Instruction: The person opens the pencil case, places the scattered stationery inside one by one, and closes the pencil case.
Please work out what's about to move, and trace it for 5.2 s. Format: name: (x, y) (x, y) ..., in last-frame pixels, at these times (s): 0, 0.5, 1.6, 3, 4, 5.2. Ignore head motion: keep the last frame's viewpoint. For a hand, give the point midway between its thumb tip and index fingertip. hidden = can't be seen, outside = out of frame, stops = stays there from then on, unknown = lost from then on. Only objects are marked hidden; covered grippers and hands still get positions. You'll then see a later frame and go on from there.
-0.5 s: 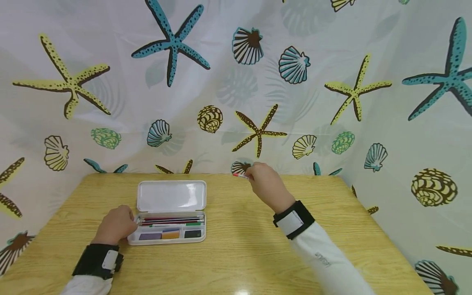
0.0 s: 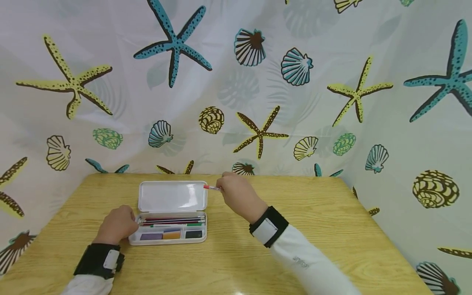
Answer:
white pen with red cap: (213, 188) (191, 196) (158, 212) (154, 221) (156, 223) (164, 222)
right hand: (222, 188) (201, 195) (170, 211) (166, 216) (169, 215) (208, 179)

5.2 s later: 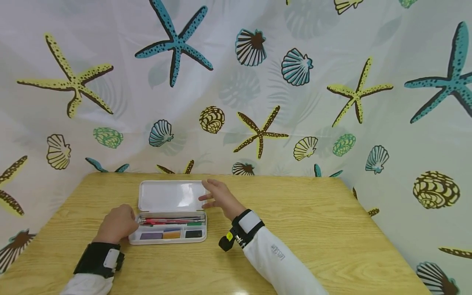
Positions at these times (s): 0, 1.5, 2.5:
white pencil case: (170, 216) (167, 225) (167, 226)
right hand: (208, 179) (194, 210) (192, 221)

